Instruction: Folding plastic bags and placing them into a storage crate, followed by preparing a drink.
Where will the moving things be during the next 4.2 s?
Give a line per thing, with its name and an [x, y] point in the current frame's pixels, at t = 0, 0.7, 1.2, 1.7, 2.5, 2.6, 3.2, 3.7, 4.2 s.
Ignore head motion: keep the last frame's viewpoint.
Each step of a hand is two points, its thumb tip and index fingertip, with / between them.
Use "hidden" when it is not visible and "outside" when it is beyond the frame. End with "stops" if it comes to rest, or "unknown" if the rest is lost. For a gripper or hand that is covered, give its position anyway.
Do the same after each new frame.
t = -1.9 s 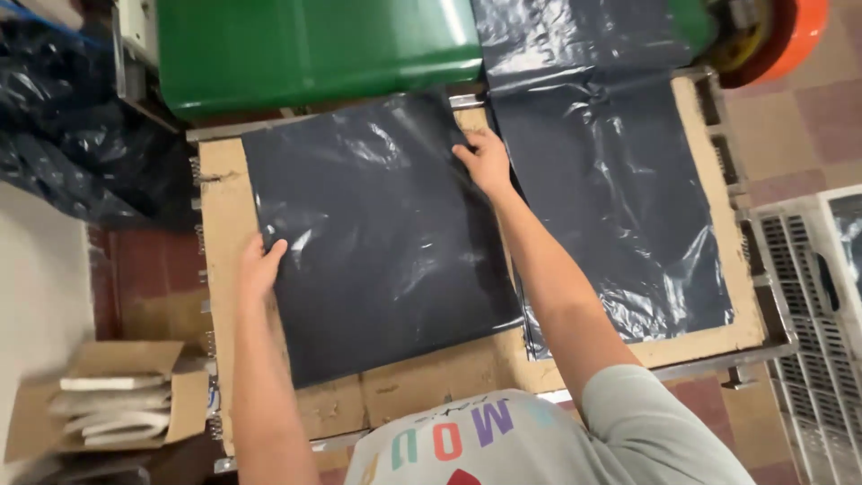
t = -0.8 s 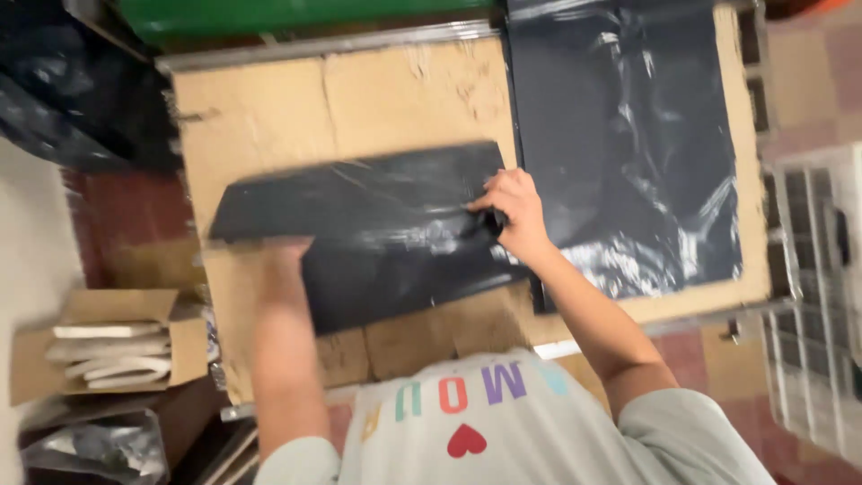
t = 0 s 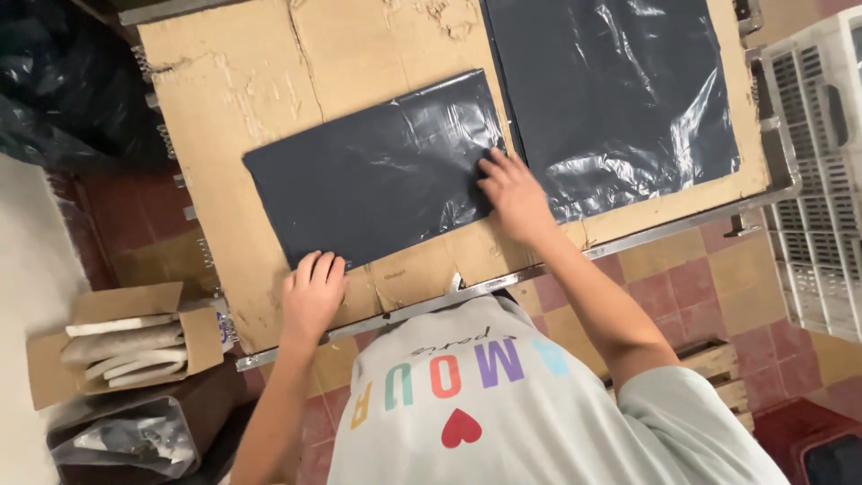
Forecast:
black plastic bag: [374, 171] [426, 181] [377, 207] [407, 204] stops
black plastic bag: [613, 97] [613, 97] [613, 97] outside [717, 1] [752, 37] [693, 65] [586, 69] [602, 42]
left hand: [348, 273]/[339, 262] [348, 165]/[356, 175] [345, 204]/[317, 187] [612, 221]/[603, 168] [550, 210]/[566, 180] [539, 257]/[564, 221] [521, 43]/outside [491, 95]/[480, 99] [649, 88]/[631, 49]
right hand: [491, 216]/[475, 183] [460, 213]/[449, 214] [638, 155]/[634, 155] [687, 36]/[704, 32] [819, 55]/[826, 26] outside/[857, 98] outside [652, 5]/outside outside

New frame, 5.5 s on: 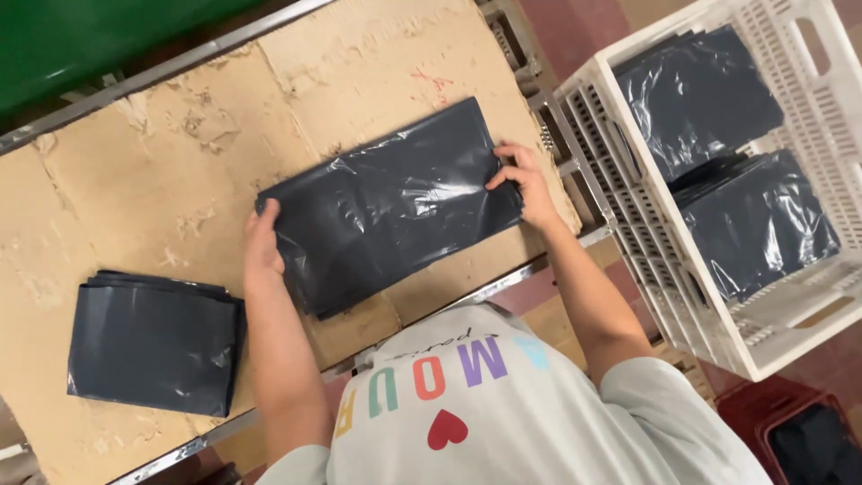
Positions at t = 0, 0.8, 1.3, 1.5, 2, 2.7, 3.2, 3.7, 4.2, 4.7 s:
black plastic bag: [155, 344] [155, 344] [155, 344] [155, 344] [155, 344] [145, 363] [171, 343] [191, 367] [615, 176] hidden
black plastic bag: [388, 206] [383, 202] [419, 238] [432, 220] [444, 210] [140, 344] [171, 336] [200, 357] [618, 169] [685, 103]
left hand: [273, 197]/[276, 194] [369, 265]/[328, 230] [412, 277]/[402, 279] [364, 195]/[383, 228] [393, 207]/[372, 194] [50, 367]/[25, 374] [130, 315]/[100, 308] [161, 356]/[157, 338] [530, 183]/[529, 179] [465, 226]/[465, 233]
right hand: [484, 192]/[485, 186] [439, 157]/[449, 115] [433, 316]/[415, 304] [466, 274]/[467, 284] [475, 266]/[481, 248] [242, 333]/[245, 316] [219, 346]/[231, 311] [244, 337]/[232, 303] [654, 191]/[648, 186] [706, 120]/[697, 124]

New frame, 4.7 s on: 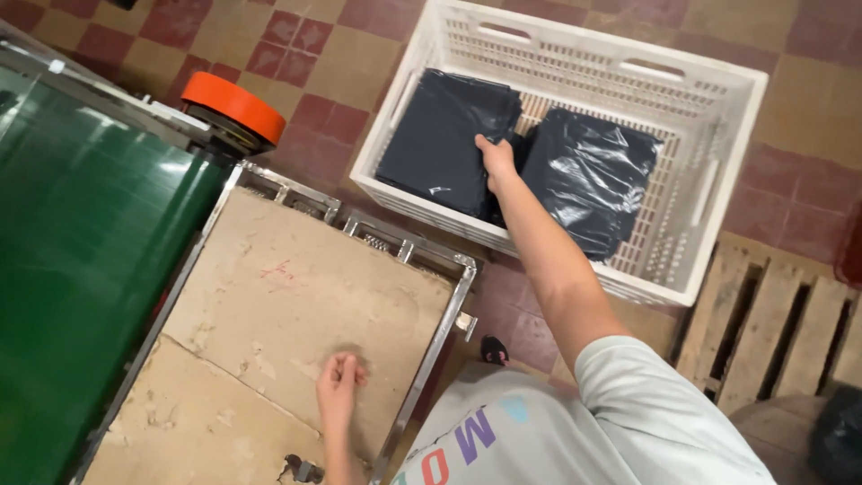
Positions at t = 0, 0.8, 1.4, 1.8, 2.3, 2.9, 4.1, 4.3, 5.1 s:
left hand: [351, 357]/[357, 360] [291, 482]/[298, 475] outside outside outside outside unknown
right hand: [475, 135]/[479, 137] [313, 379]/[308, 349] [268, 448]/[276, 402] [270, 444]/[275, 405] [266, 411]/[271, 396] [203, 344]/[208, 335] outside/[241, 471] outside [260, 478]/[266, 453]

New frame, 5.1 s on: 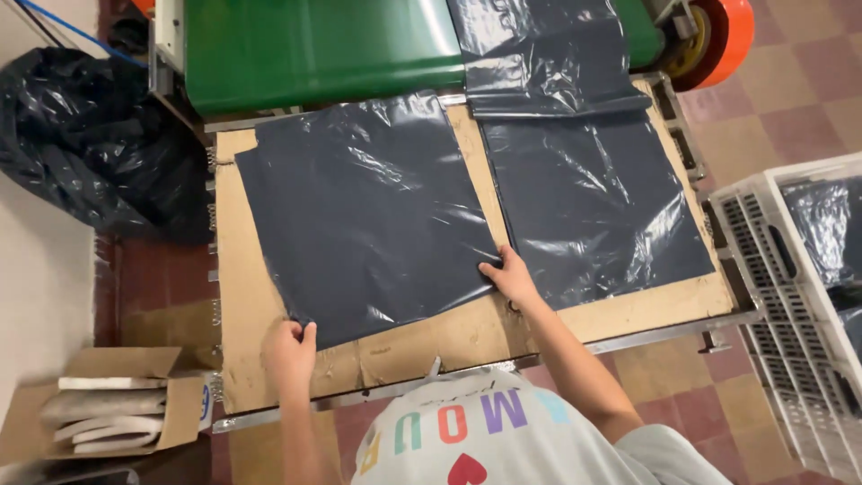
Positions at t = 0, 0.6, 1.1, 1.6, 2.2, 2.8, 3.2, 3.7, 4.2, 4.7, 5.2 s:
black plastic bag: [366, 218] [374, 229] [376, 221] [378, 217] [376, 271] [386, 283] [418, 318] [410, 296] [501, 274] stops
black plastic bag: [572, 141] [572, 141] [572, 141] [572, 141] [572, 141] [572, 141] [572, 141] [572, 141] [554, 148] [563, 146] [561, 131]
left hand: [312, 325]/[300, 334] [336, 308]/[315, 300] [420, 250]/[403, 226] [407, 235]/[399, 223] [252, 245]/[295, 246] [356, 376]/[348, 359] [407, 352]/[400, 352] [329, 298]/[316, 300] [557, 314]/[561, 272] [576, 316]/[568, 269] [568, 303]/[558, 265]
right hand: [477, 265]/[488, 256] [487, 245]/[497, 231] [433, 154]/[448, 154] [417, 139]/[431, 124] [474, 274]/[481, 269] [431, 349]/[418, 301] [414, 387]/[400, 367] [531, 295]/[528, 289] [660, 196]/[677, 196] [679, 182]/[666, 170] [688, 181]/[704, 146]

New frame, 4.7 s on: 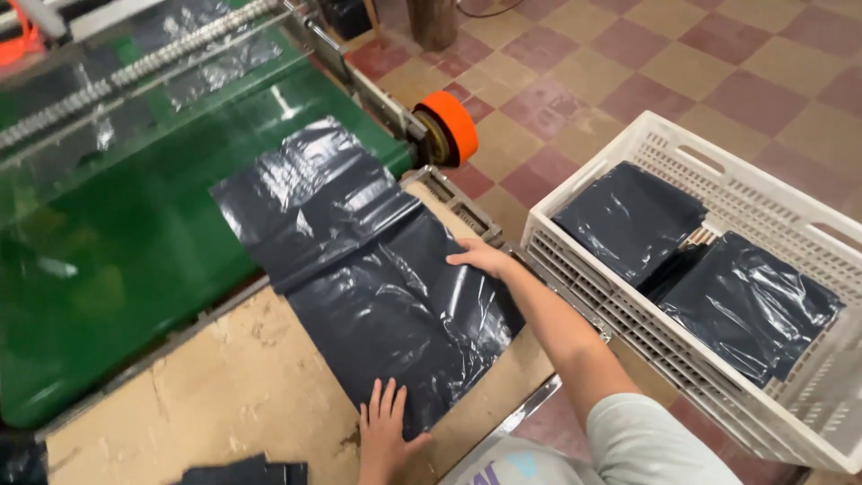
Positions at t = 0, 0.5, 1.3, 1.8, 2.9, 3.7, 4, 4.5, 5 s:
black plastic bag: [366, 267] [349, 261] [417, 383] [360, 336] [388, 322] [418, 368] [421, 373] [421, 373] [420, 362]
left hand: [430, 433]/[403, 388] [424, 419]/[395, 387] outside [219, 378]/[249, 364] [436, 337]/[412, 310] [289, 394]/[327, 377] [330, 391]/[320, 392] [425, 379]/[395, 351] [426, 466]/[415, 472]
right hand: [448, 262]/[444, 250] [439, 267]/[442, 228] [617, 402]/[612, 397] [414, 233]/[415, 225] [409, 252]/[422, 231] [489, 326]/[491, 323] [514, 335]/[503, 338] [395, 369]/[391, 330] [455, 458]/[425, 418]

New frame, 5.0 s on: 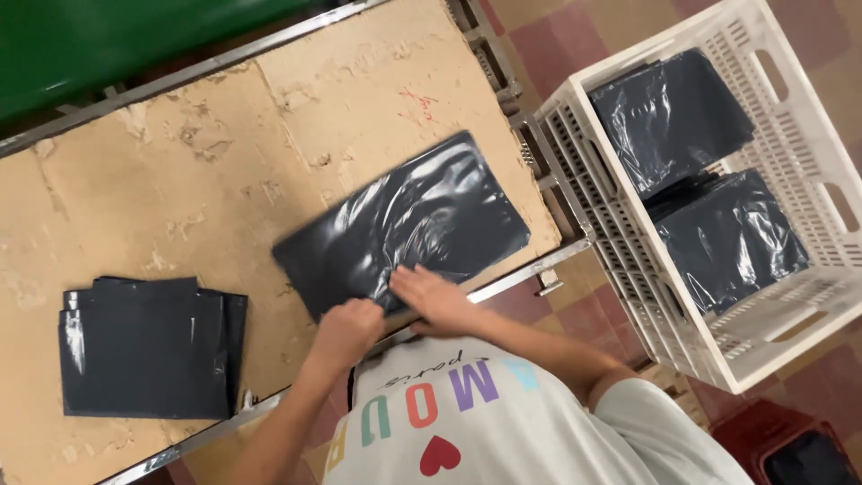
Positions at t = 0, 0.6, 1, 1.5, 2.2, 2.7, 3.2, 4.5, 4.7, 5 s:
black plastic bag: [151, 349] [151, 349] [151, 349] [151, 349] [199, 332] [152, 390] [186, 344] [183, 368] [221, 373] [407, 289]
black plastic bag: [401, 226] [441, 231] [449, 230] [367, 265] [364, 300] [154, 332] [166, 351] [184, 374] [225, 382] [424, 295]
left hand: [384, 326]/[373, 329] [374, 222]/[370, 232] [402, 213]/[383, 206] [276, 300]/[253, 291] [108, 343]/[100, 342] outside/[69, 360] [89, 366]/[85, 369] [162, 344]/[147, 324] [183, 360]/[193, 352] [414, 274]/[362, 206]
right hand: [414, 324]/[393, 283] [482, 274]/[475, 270] [479, 273]/[481, 261] [424, 241]/[432, 237] [386, 283]/[396, 284] [202, 328]/[210, 314] [207, 348]/[218, 348] [189, 378]/[199, 300] [250, 374]/[240, 330] [465, 295]/[465, 303]

